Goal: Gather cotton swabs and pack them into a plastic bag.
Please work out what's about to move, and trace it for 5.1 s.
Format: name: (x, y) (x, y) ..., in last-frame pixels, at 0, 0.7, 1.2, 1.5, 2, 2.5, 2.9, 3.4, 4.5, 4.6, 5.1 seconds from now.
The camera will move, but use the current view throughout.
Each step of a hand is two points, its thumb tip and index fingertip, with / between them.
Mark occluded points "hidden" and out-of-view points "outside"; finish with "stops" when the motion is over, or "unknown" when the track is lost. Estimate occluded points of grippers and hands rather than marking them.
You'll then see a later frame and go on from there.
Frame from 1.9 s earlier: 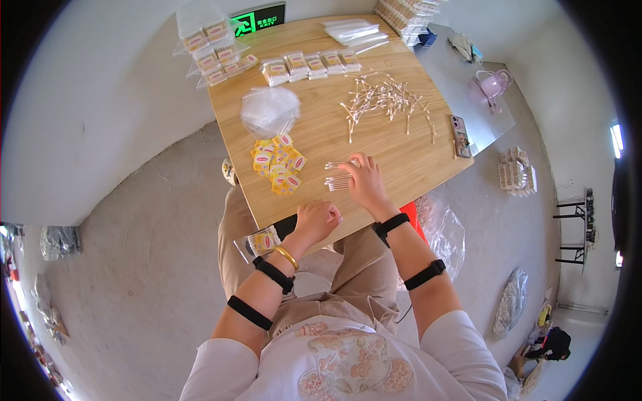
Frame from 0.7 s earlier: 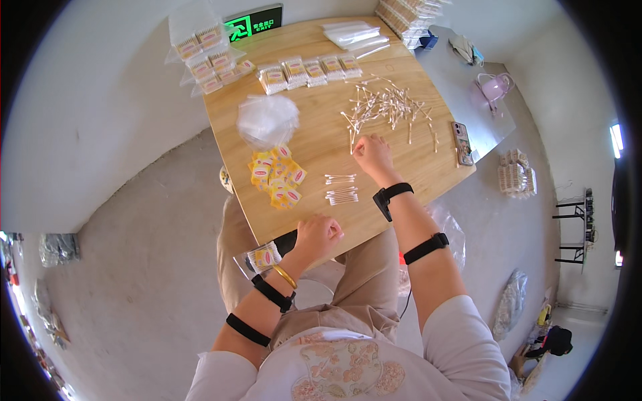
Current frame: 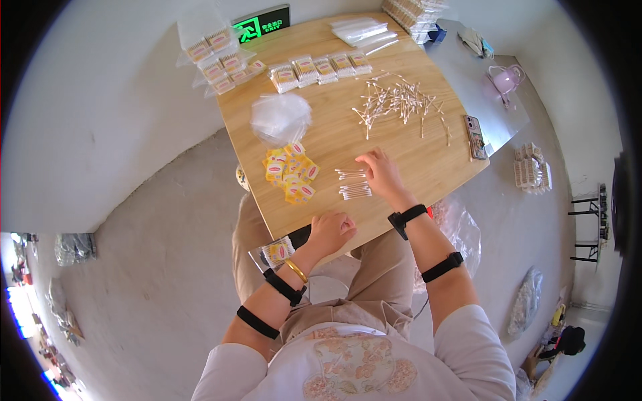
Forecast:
row of cotton swabs: (354, 187) (354, 187) (370, 185) (372, 182) (372, 190) (365, 194) (357, 194) stops
left hand: (355, 231)/(350, 228) (367, 208)/(364, 209) (360, 196)/(358, 168) (362, 191)/(354, 160) (361, 208)/(354, 178) (346, 214)/(327, 183) (360, 211)/(338, 178) (351, 207)/(335, 178) (349, 218)/(334, 188) (351, 225)/(337, 195) (354, 228)/(340, 197)
right hand: (368, 172)/(361, 166) (387, 175)/(384, 161) (382, 185)/(390, 165) (382, 186)/(389, 166) (381, 185)/(388, 164) (361, 204)/(370, 175) (348, 207)/(360, 177) stops

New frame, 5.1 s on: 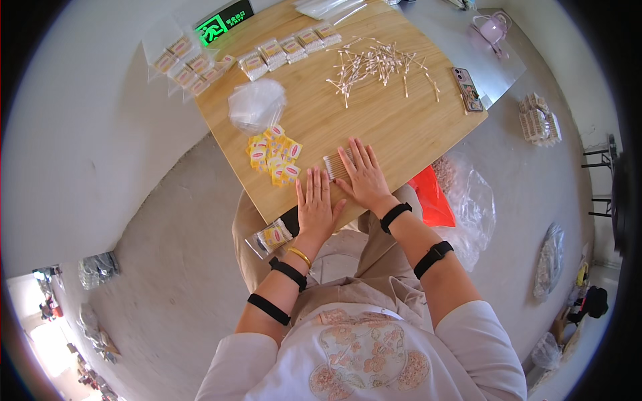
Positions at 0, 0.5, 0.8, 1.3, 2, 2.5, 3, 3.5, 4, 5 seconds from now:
cotton swab: hidden hidden hidden hidden (342, 175) (340, 171) (288, 257) (284, 381) outside outside
left hand: (344, 201)/(323, 172) (354, 198)/(326, 171) (351, 184)/(325, 156) (331, 201)/(326, 180) (348, 207)/(342, 178) (341, 201)/(334, 177) (296, 239)/(295, 234) (298, 339)/(296, 330) (310, 378)/(308, 375) (315, 377)/(312, 375)

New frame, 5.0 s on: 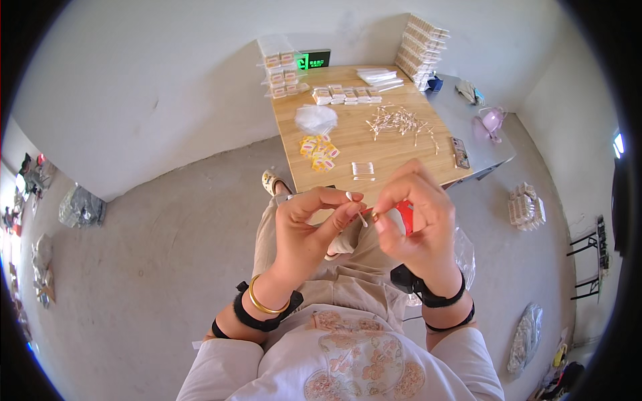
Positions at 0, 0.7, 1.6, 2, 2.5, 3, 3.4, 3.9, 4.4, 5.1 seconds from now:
cotton swab: (357, 210) (352, 196) (346, 192) (367, 191) (366, 183) (367, 182) (367, 182) hidden hidden hidden
cotton swab: hidden hidden hidden hidden hidden (359, 170) (361, 171) (342, 166) (345, 173) (349, 189)
left hand: (355, 209)/(355, 202) (347, 204)/(346, 199) (345, 196)/(341, 195) (356, 220)/(349, 207) (358, 207)/(353, 194) (355, 209)/(351, 196) (352, 207)/(348, 195) (342, 171)/(340, 168) (347, 184)/(343, 178) (346, 191)/(342, 189)
right hand: (372, 220)/(378, 209) (362, 205)/(365, 200) (354, 202)/(355, 200) (373, 197)/(375, 195) (370, 187)/(373, 172) (362, 168)/(363, 169) (363, 170)/(364, 170) (351, 168)/(353, 162) (352, 172)/(353, 163) (383, 173)/(385, 167)

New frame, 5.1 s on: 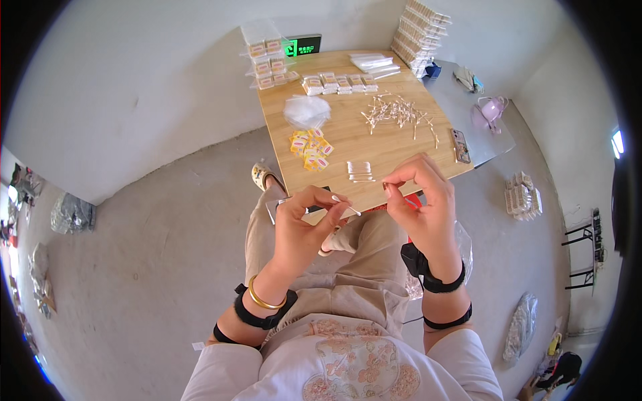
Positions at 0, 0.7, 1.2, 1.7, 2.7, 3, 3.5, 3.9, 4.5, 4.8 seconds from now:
cotton swab: (346, 206) (341, 220) (346, 216) (359, 197) hidden hidden hidden hidden hidden hidden
left hand: (343, 208)/(338, 207) (341, 214)/(336, 214) (344, 212)/(340, 213) (344, 204)/(337, 197) (350, 185)/(343, 166) (357, 196)/(341, 170) (356, 197)/(341, 171) (353, 193)/(343, 169) (348, 190)/(340, 169) (345, 195)/(339, 175)
right hand: (387, 193)/(390, 187) (351, 221)/(352, 215) (353, 213)/(354, 210) (365, 198)/(366, 194) (355, 198)/(369, 170) (350, 198)/(364, 170) (346, 196)/(361, 170) stops

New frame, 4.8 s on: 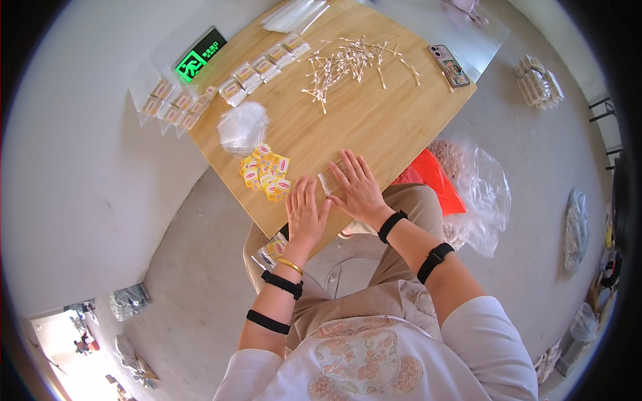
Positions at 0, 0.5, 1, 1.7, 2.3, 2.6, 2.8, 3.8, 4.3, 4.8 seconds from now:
row of cotton swabs: (330, 180) hidden hidden hidden hidden (334, 176) (332, 175) (296, 230) (298, 228) (295, 233)
left hand: (329, 201)/(312, 180) (328, 202)/(316, 181) (331, 204)/(318, 184) (334, 210)/(320, 190) (327, 222)/(312, 202) (263, 241)/(252, 233) (255, 244)/(254, 242) (262, 236)/(278, 236) (262, 240)/(277, 246) (267, 238)/(276, 245)

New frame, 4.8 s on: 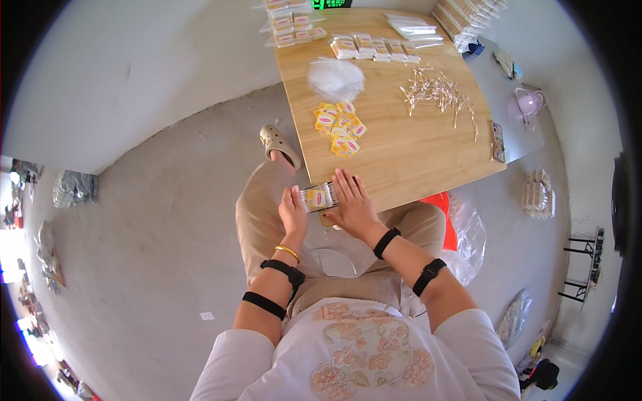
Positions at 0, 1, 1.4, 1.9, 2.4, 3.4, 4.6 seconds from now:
small bunch of cotton swabs: hidden hidden hidden hidden hidden (403, 101) (408, 116)
left hand: (294, 186)/(295, 199) (307, 186)/(301, 201) (297, 184)/(305, 198) (296, 185)/(301, 199) (295, 186)/(300, 197) (405, 113)/(399, 92) (402, 139)/(406, 123)
right hand: (325, 214)/(335, 176) (318, 212)/(319, 177) (317, 213)/(321, 177) (323, 213)/(332, 176) (323, 210)/(330, 175) (414, 158)/(431, 147) (413, 158)/(430, 147)

